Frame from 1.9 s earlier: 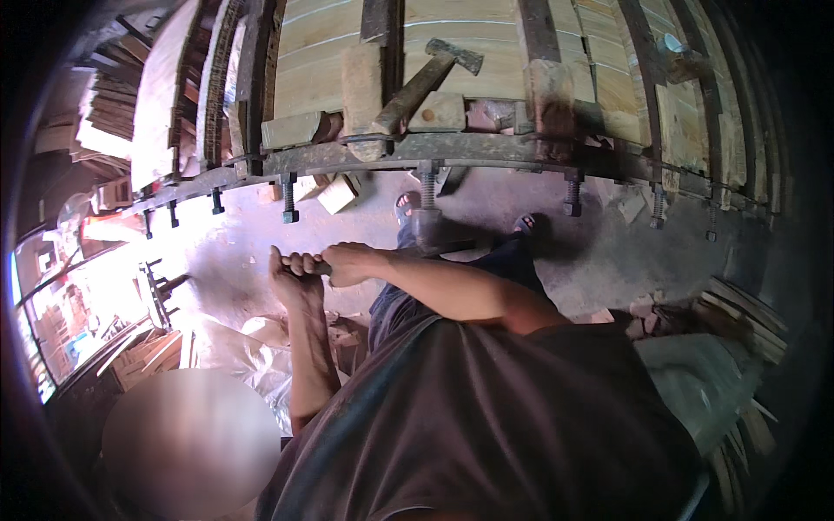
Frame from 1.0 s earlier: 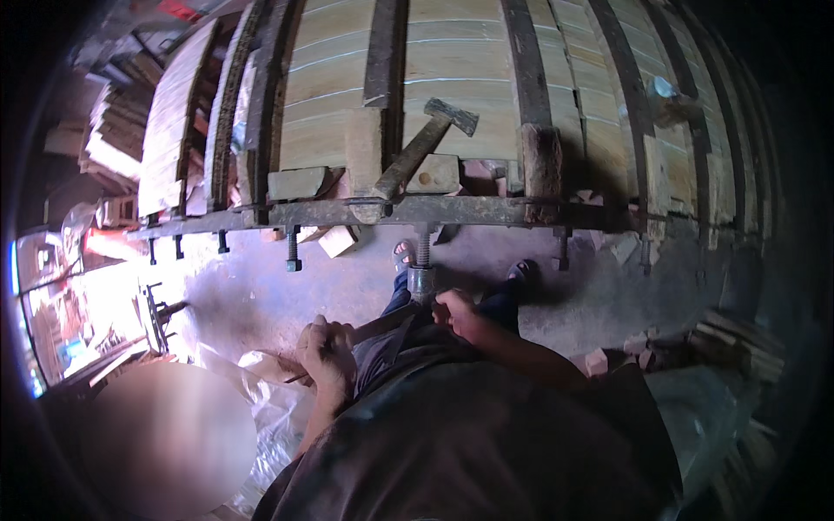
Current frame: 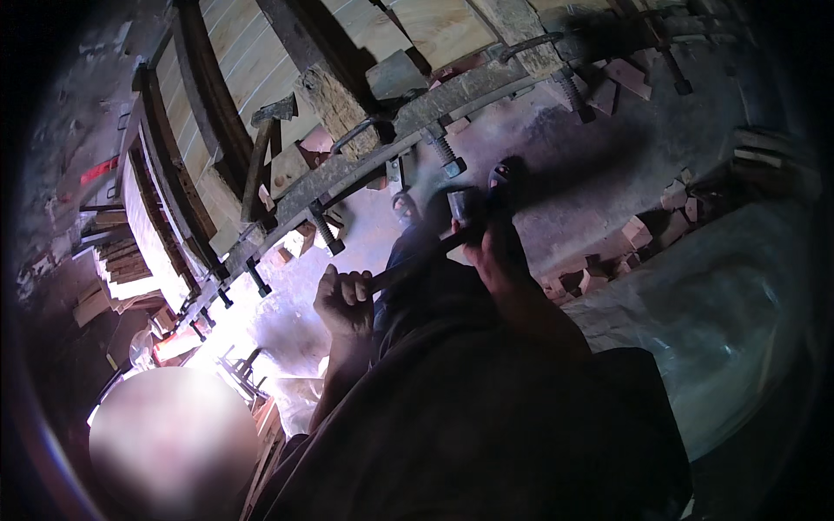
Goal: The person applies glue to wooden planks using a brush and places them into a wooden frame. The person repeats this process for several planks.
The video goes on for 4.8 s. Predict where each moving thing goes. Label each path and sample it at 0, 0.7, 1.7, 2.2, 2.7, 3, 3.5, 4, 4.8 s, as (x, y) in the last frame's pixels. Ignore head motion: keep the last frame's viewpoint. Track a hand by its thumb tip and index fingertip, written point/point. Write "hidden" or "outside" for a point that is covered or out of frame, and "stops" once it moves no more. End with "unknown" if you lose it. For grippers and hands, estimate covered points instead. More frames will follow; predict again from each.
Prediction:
long-handled metal socket wrench: (407, 266) (425, 238) (411, 246) (422, 238) (419, 245) (415, 252) (410, 250) (325, 286) (281, 278)
left hand: (327, 270)/(336, 297) (390, 272)/(386, 277) (325, 289)/(333, 297) (322, 298)/(342, 313) (331, 296)/(350, 309) (341, 288)/(355, 289) (378, 283)/(360, 257) (288, 290)/(292, 290) (275, 276)/(281, 269)
right hand: (490, 203)/(475, 201) (488, 189)/(481, 181) (384, 285)/(380, 285) (396, 285)/(384, 282) (407, 281)/(387, 280) (449, 249)/(439, 246) (460, 241)/(451, 233) (377, 262)/(365, 257) (309, 261)/(288, 257)

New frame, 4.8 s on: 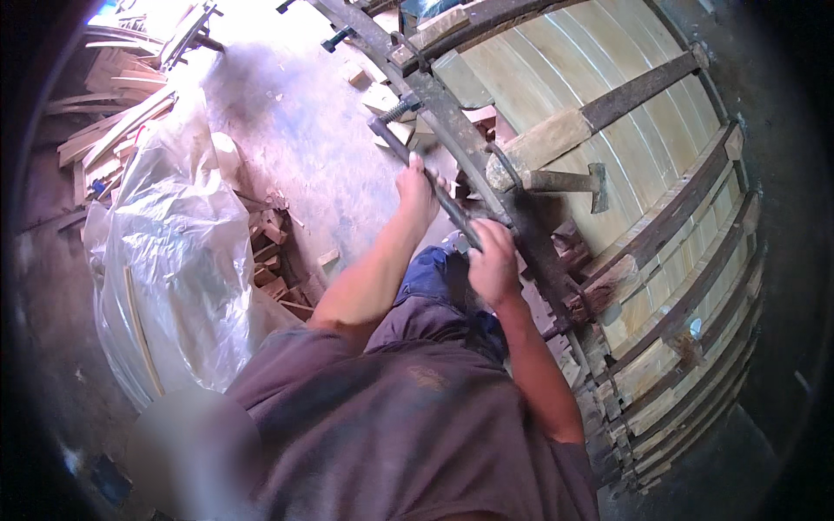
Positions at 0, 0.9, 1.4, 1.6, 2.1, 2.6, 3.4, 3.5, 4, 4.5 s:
long-handled metal socket wrench: (437, 191) (432, 180) (444, 165) (444, 165) (444, 165) (444, 165) (444, 165) (444, 165) hidden hidden
brown glue container with handle: (687, 343) (687, 343) (687, 343) (684, 336) (700, 319) (508, 101) outside outside outside outside
glue brush: hidden hidden hidden hidden hidden (549, 60) outside outside outside outside
left hand: (414, 155)/(426, 165) (415, 155)/(417, 152) (399, 319)/(389, 298) (387, 367)/(374, 353) (355, 346)/(348, 333) (268, 285)/(262, 276) (245, 244)/(245, 242) (234, 217)/(235, 216) (159, 71)/(160, 70) (178, 65)/(180, 66)
right hand: (474, 247)/(477, 219) (593, 367)/(604, 360) (689, 345)/(697, 348) (695, 336)/(702, 335) (709, 331)/(718, 328) (594, 122)/(609, 102) outside outside outside outside

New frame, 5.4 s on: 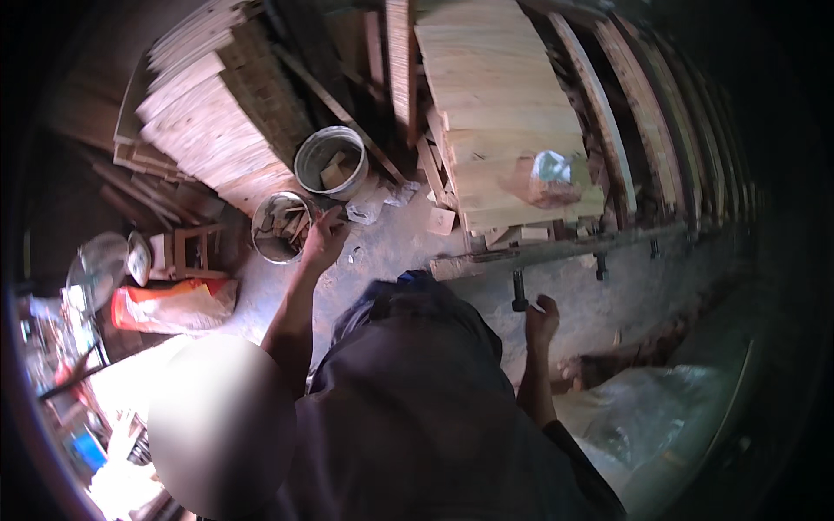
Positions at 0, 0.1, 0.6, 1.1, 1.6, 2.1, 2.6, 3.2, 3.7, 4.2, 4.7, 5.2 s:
thick rough-sawn wooden beam: (401, 65) (401, 65) (401, 65) (408, 56) (348, 58) (347, 35) stops
pale curved wooden plank: (469, 16) (469, 16) (469, 16) (469, 16) (469, 16) (469, 16) (469, 16) (474, 21) (470, 20) (476, 13) outside (494, 67)
left hand: (345, 229)/(340, 214) (354, 234)/(350, 219) (379, 47)/(359, 35) outside outside outside (420, 29)/(415, 30) (415, 21)/(411, 22) (413, 24)/(411, 25) (442, 9)/(442, 9) outside (414, 71)/(411, 78)
right hand: (533, 307)/(540, 298) (513, 298)/(521, 287) (490, 265)/(505, 260) (483, 294)/(493, 291) (487, 305)/(497, 303) (491, 314)/(489, 318) (484, 299)/(486, 302) (485, 302)/(488, 302) (491, 299)/(489, 303) (488, 301)/(486, 307) (475, 294)/(479, 301) (542, 215)/(570, 213)

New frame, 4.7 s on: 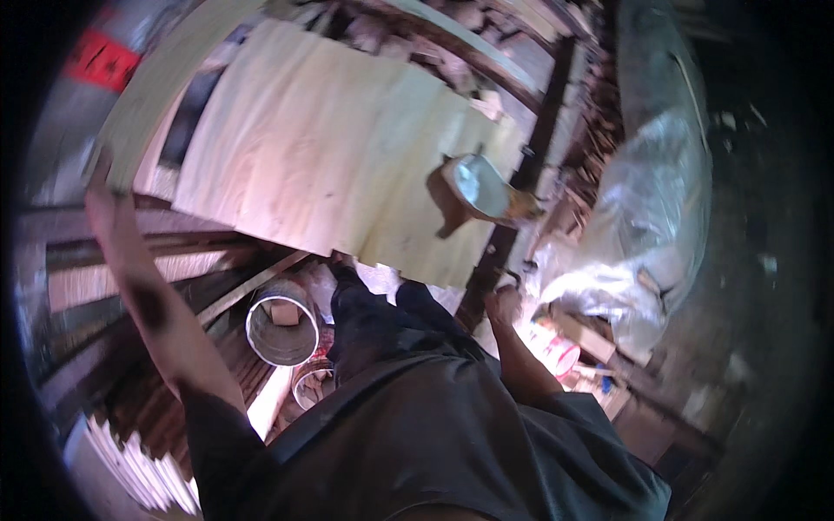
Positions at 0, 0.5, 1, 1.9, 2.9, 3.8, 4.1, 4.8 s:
brown glue container with handle: (480, 189) (480, 189) (485, 195) (460, 225) stops
glue brush: (470, 169) (470, 169) (493, 180) (489, 216) (480, 217) (488, 204) (485, 210) (490, 213)
pale curved wooden plank: (163, 81) (360, 208) (390, 219) (348, 224) (352, 218) (368, 241) (361, 246) (318, 230)
left hand: (109, 151)/(112, 147) (278, 292)/(274, 282) (347, 291)/(339, 293) (334, 289)/(318, 295) (334, 285)/(321, 279) (332, 300)/(317, 290) (330, 299)/(315, 289) (311, 286)/(310, 281)
right hand: (494, 296)/(498, 292) (516, 253)/(536, 231) (504, 237)/(520, 226) (514, 220)/(519, 203) (488, 210)/(485, 203) (513, 201)/(508, 204) (511, 207)/(509, 211) (509, 209)/(507, 213)

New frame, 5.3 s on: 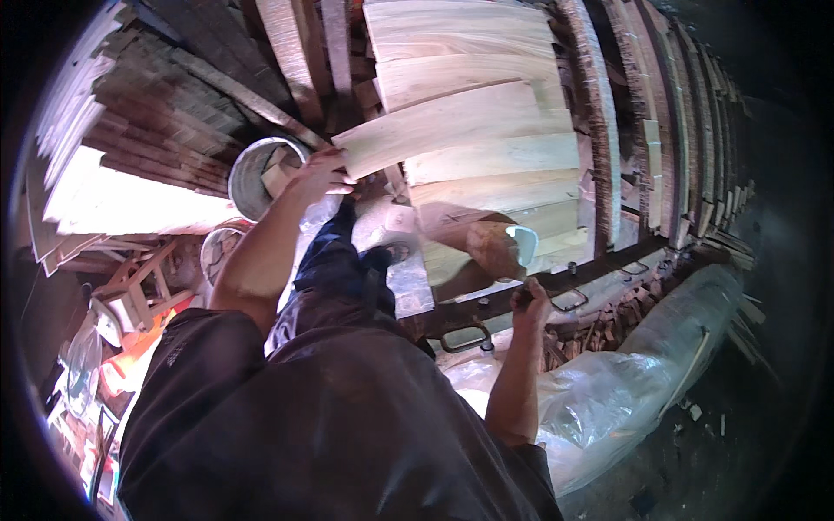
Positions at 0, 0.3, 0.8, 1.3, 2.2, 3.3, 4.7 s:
glue brush: (524, 266) (520, 266) (520, 263) (520, 263) (520, 263) (520, 263) (567, 241)
pale curved wooden plank: (437, 122) (435, 124) (431, 128) (422, 208) (308, 270) (504, 169) (487, 161)
left hand: (341, 156)/(350, 155) (321, 125)/(349, 151) (357, 162)/(362, 147) (292, 327)/(284, 326) (251, 377)/(204, 380) (428, 205)/(419, 184) (333, 252)/(327, 242)
right hand: (533, 282)/(530, 284) (525, 279)/(525, 278) (525, 298)/(540, 274) (494, 283)/(433, 191) (322, 393)/(244, 324) (556, 247)/(564, 231) (590, 248)/(581, 247)

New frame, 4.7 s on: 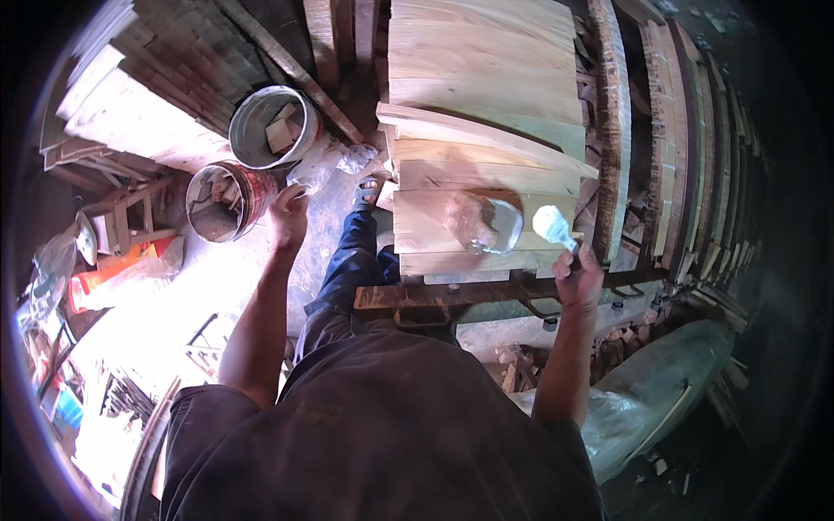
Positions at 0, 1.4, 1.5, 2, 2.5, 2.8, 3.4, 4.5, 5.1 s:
glue brush: (559, 232) (563, 153) (576, 161) (612, 179) (559, 155) (466, 122) (434, 108) (437, 111) (592, 169)
left hand: (305, 197)/(302, 186) (290, 232)/(288, 222) (292, 237)/(290, 227) (294, 244)/(291, 233) (307, 246)/(302, 236) (310, 244)/(306, 234) (302, 249)/(299, 241) (306, 245)/(301, 234) (297, 247)/(293, 237)
right hand: (584, 245)/(574, 243) (579, 155)/(582, 154) (595, 164)/(598, 163) (627, 188)/(629, 185) (572, 154)/(576, 155) (484, 114)/(489, 113) (463, 100)/(470, 103) (458, 101)/(462, 106) (612, 172)/(615, 175)

